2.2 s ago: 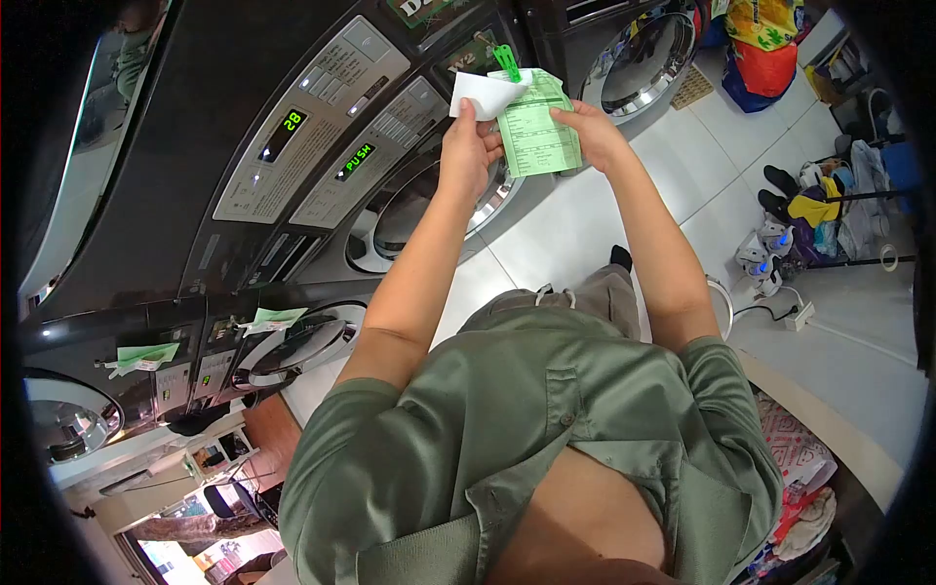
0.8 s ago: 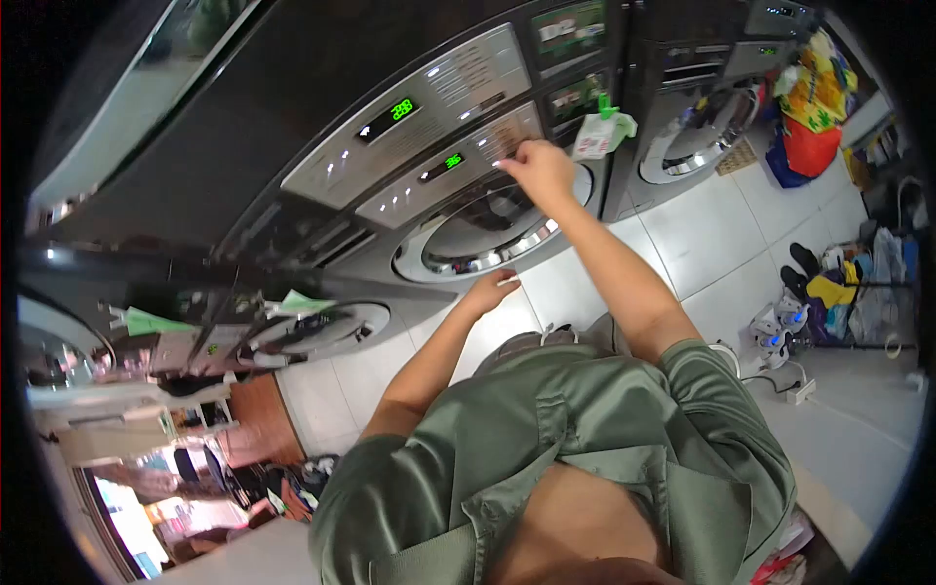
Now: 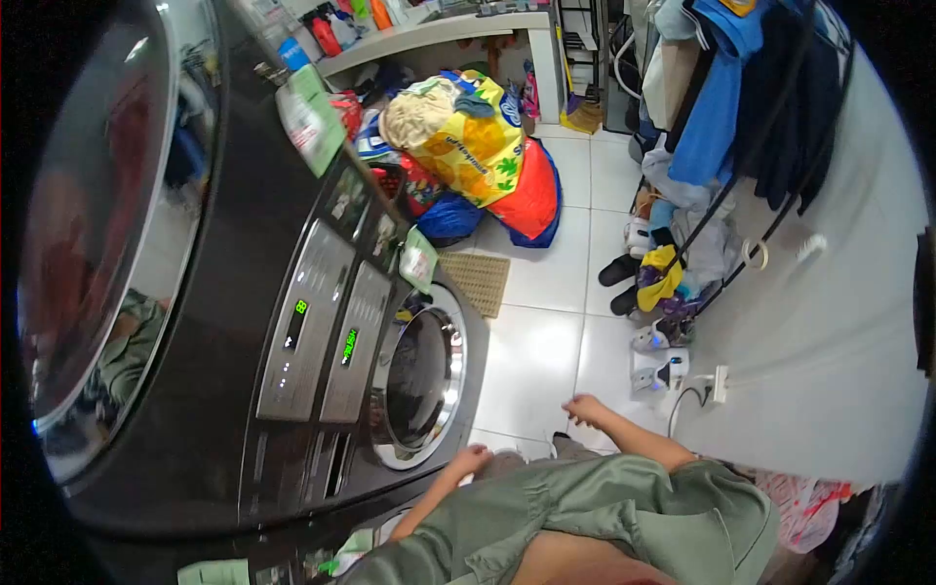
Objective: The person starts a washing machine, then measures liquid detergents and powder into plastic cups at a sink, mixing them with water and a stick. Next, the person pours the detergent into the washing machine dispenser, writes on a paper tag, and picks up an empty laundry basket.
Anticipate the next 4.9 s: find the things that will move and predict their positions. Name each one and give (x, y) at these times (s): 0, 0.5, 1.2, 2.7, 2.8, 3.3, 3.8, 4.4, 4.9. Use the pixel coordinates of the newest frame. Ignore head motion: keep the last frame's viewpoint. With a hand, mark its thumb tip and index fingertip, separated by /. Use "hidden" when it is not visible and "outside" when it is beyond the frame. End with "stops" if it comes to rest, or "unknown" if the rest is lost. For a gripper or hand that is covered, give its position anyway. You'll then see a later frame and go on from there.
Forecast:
translucent Lysol bottle: hidden hidden hidden (342, 32) (341, 32) (360, 9) outside outside (451, 3)
white bottle cap: hidden hidden hidden (334, 17) (334, 17) hidden hidden outside outside
left hand: (491, 449)/(485, 445) (547, 184)/(541, 188) (531, 63)/(530, 67) (400, 106)/(401, 109) (399, 108)/(399, 111) (349, 24)/(345, 23) outside outside outside
right hand: (562, 403)/(566, 408) (564, 164)/(564, 171) (561, 74)/(562, 78) (335, 31)/(336, 32) (332, 29)/(332, 32) outside/(361, 3) outside outside (453, 5)/(453, 9)

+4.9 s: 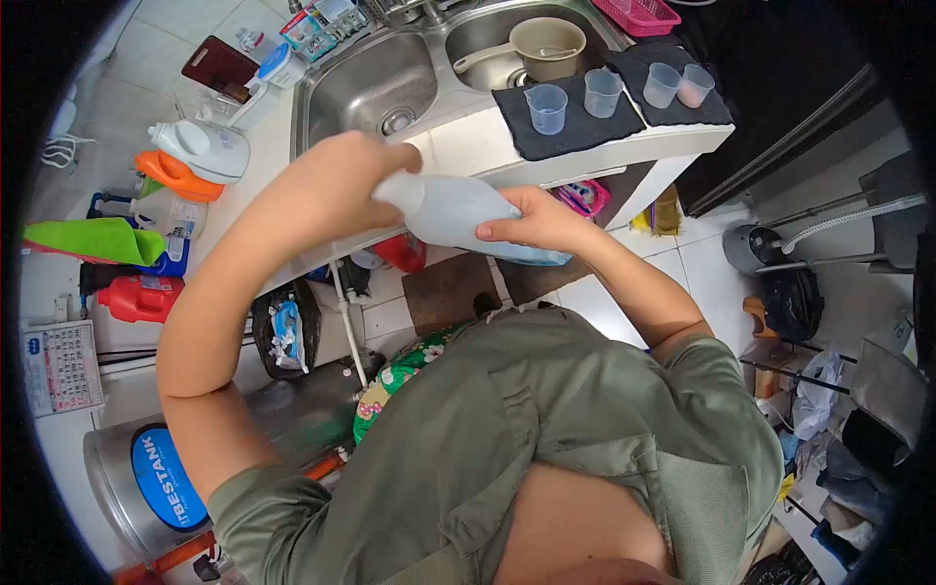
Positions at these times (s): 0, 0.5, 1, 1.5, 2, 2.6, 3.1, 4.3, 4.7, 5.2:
translucent Lysol bottle: (465, 215) (475, 214) (497, 211) (481, 186) (246, 138) (196, 92) (184, 92) stops
white bottle cap: (389, 190) (315, 191) (315, 195) (315, 199) stops
clear plastic measuring cup: (601, 92) (601, 92) (601, 92) (560, 38) (201, 130) (162, 160) (167, 160) (184, 154) (183, 153) (175, 153)
left hand: (397, 203)/(407, 162) (326, 199)/(307, 180) (536, 88)/(527, 35) (557, 44)/(560, 14) (187, 136)/(198, 94) (148, 166)/(160, 128) (157, 165)/(166, 129) (176, 157)/(181, 123) (172, 159)/(181, 121) (166, 159)/(174, 123)
right hand: (479, 229)/(471, 218) (492, 228)/(490, 218) (518, 226)/(510, 218) (510, 212)/(504, 196) (224, 65)/(279, 71) (139, 70)/(195, 26) (143, 85)/(191, 39) (150, 86)/(189, 42) (145, 89)/(190, 40) (142, 80)/(190, 35)

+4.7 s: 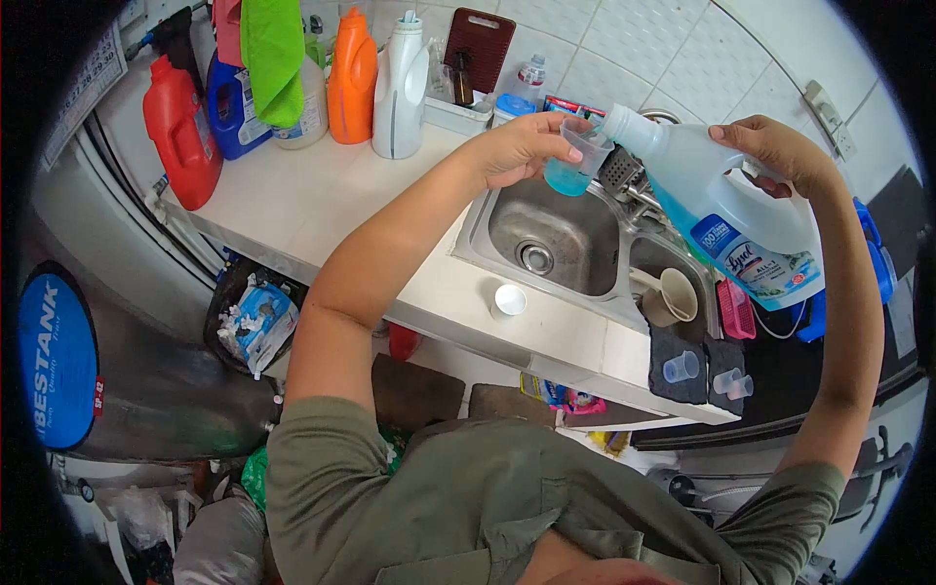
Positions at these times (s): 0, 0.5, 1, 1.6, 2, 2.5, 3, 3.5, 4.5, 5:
translucent Lysol bottle: (727, 208) (727, 210) (733, 215) (737, 216) (734, 214) (709, 191) (390, 133) (340, 129) stops
clear plastic measuring cup: (576, 158) (583, 150) (585, 161) (581, 167) (584, 165) (561, 136) (309, 161) (474, 170) (605, 148) (608, 148)
metal faucet handle: (634, 193) (634, 193) (634, 193) (634, 193) (634, 193) (634, 193) (634, 193) (634, 193) (647, 187) (651, 182)
left hand: (578, 151)/(594, 127) (583, 145)/(601, 123) (585, 158)/(603, 132) (586, 159)/(603, 134) (586, 162)/(603, 134) (557, 131)/(579, 107) (311, 167)/(313, 126) (477, 180)/(477, 139) (611, 153)/(605, 134) (614, 152)/(609, 134)
right hand: (708, 126)/(725, 154) (720, 121)/(732, 156) (719, 131)/(735, 160) (718, 132)/(741, 163) (716, 134)/(737, 162) (718, 102)/(723, 144) (397, 96)/(397, 105) (497, 148)/(505, 155) (640, 176)/(639, 173) (645, 169)/(646, 165)

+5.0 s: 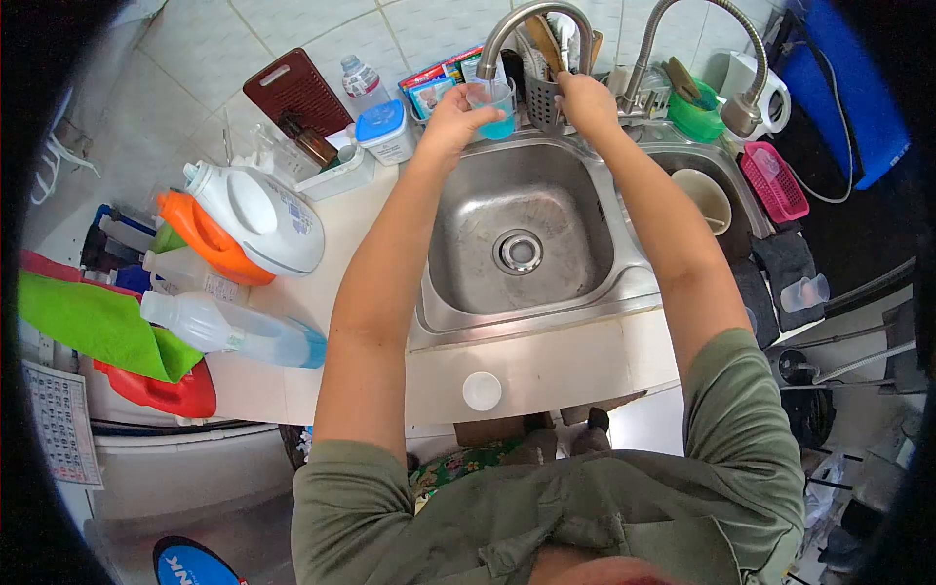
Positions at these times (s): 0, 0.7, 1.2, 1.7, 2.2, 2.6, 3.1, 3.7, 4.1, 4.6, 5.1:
translucent Lysol bottle: (238, 331) (238, 331) (238, 331) (238, 331) (238, 331) (238, 331) (223, 334) (192, 389) (178, 356) (186, 361) (186, 361)
white bottle cap: (481, 390) (481, 390) (481, 390) (481, 390) (475, 392) (122, 351) (114, 385) (121, 395) (118, 356) hidden hidden
clear plastic measuring cup: (493, 111) (578, 152) (792, 313) (774, 315) stops
bluish plastic measuring cup: (735, 325) (735, 325) (735, 325) (735, 325) (735, 325) (735, 325) (735, 325) (735, 325) (735, 325) (735, 325) (620, 321)
metal faucet handle: (588, 97) (577, 120) (577, 120) (577, 120) (577, 120) hidden hidden hidden hidden hidden hidden
left hand: (502, 113)/(483, 88) (590, 149)/(577, 113) (793, 321)/(805, 292) (810, 315)/(814, 270) (475, 417)/(466, 379) (219, 373)/(188, 383) (235, 341)/(236, 348) (185, 401)/(184, 403) (176, 366)/(166, 379) unknown
right hand: (566, 93)/(564, 85) (684, 130)/(691, 121) (860, 385)/(861, 375) (828, 370)/(827, 360) (584, 429)/(576, 399) (128, 349)/(118, 307) (124, 384)/(117, 343) (223, 226)/(244, 208) (205, 190)/(226, 195) unknown

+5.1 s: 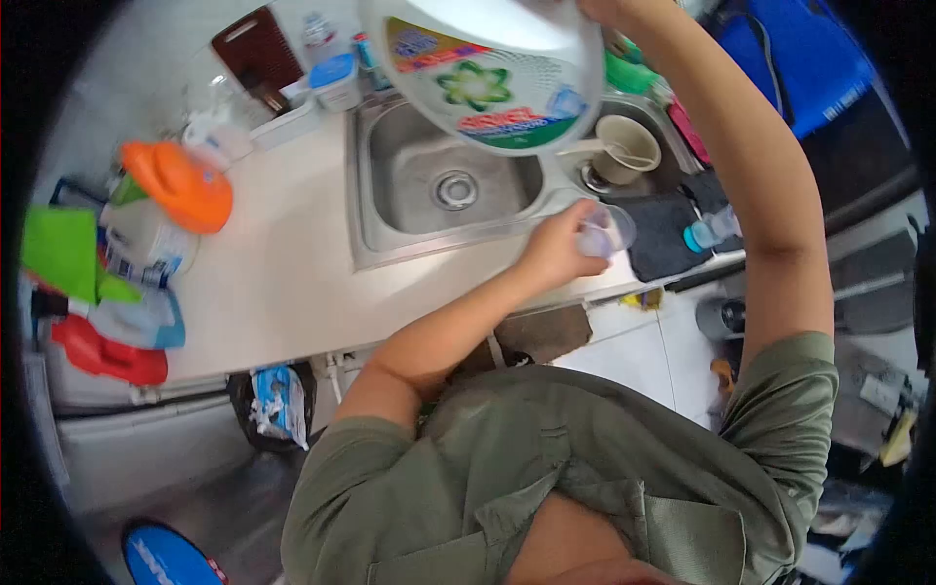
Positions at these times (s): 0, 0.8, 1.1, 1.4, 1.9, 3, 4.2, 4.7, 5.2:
bluish plastic measuring cup: (553, 222) (289, 216) (286, 224) (284, 224) (287, 220) (290, 218) (247, 200) (156, 208) (330, 123)
white Ariel detergent bottle: hidden (389, 128) (374, 122) (360, 125) (356, 123) (353, 120) (330, 124) (254, 128) (231, 152)

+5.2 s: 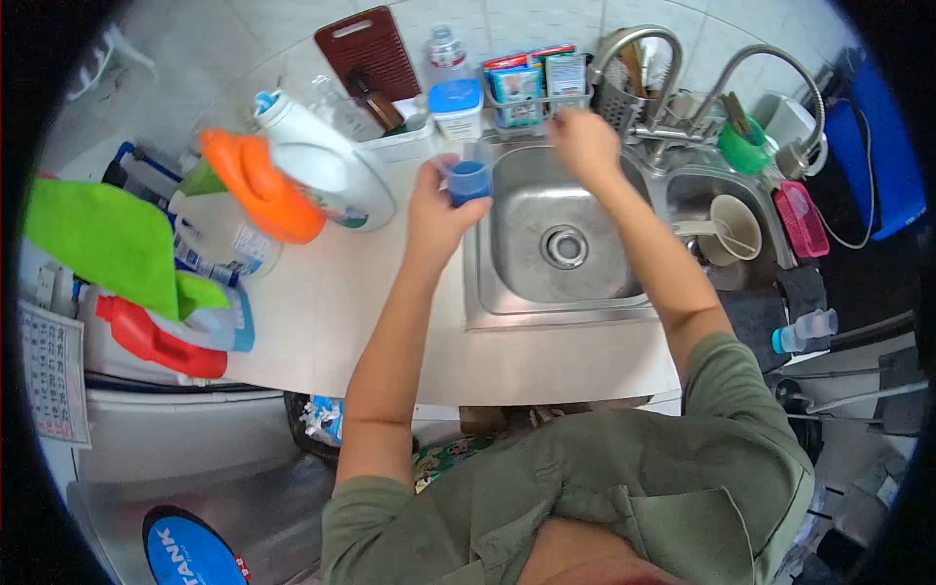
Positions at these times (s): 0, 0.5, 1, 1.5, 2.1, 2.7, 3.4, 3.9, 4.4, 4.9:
bluish plastic measuring cup: (468, 175) (587, 104) (586, 107) (621, 170) (639, 213) (635, 214) (639, 216) (634, 205) (643, 197) (718, 310)
thin stirring stick: (736, 241) (736, 241) (736, 239) (736, 237) (726, 200) (671, 187) (665, 186) (691, 199) (756, 233) (788, 275)
metal faucet handle: (641, 132) (656, 127) (653, 111) (647, 132) stops
left hand: (486, 194)/(455, 155) (602, 126)/(575, 94) (605, 129)/(581, 94) (633, 190)/(620, 152) (644, 234)/(634, 197) (642, 235)/(628, 198) (643, 237)/(631, 198) (643, 225)/(628, 189) (655, 221)/(638, 181) (720, 336)/(728, 286)
right hand: (548, 123)/(558, 120) (645, 125)/(644, 121) (652, 107)/(649, 105) (753, 235)/(754, 235) (739, 193)/(740, 193) (667, 175)/(674, 178) (664, 171)/(669, 175) (696, 185)/(694, 188) (778, 228)/(773, 236) (763, 358)/(779, 341)

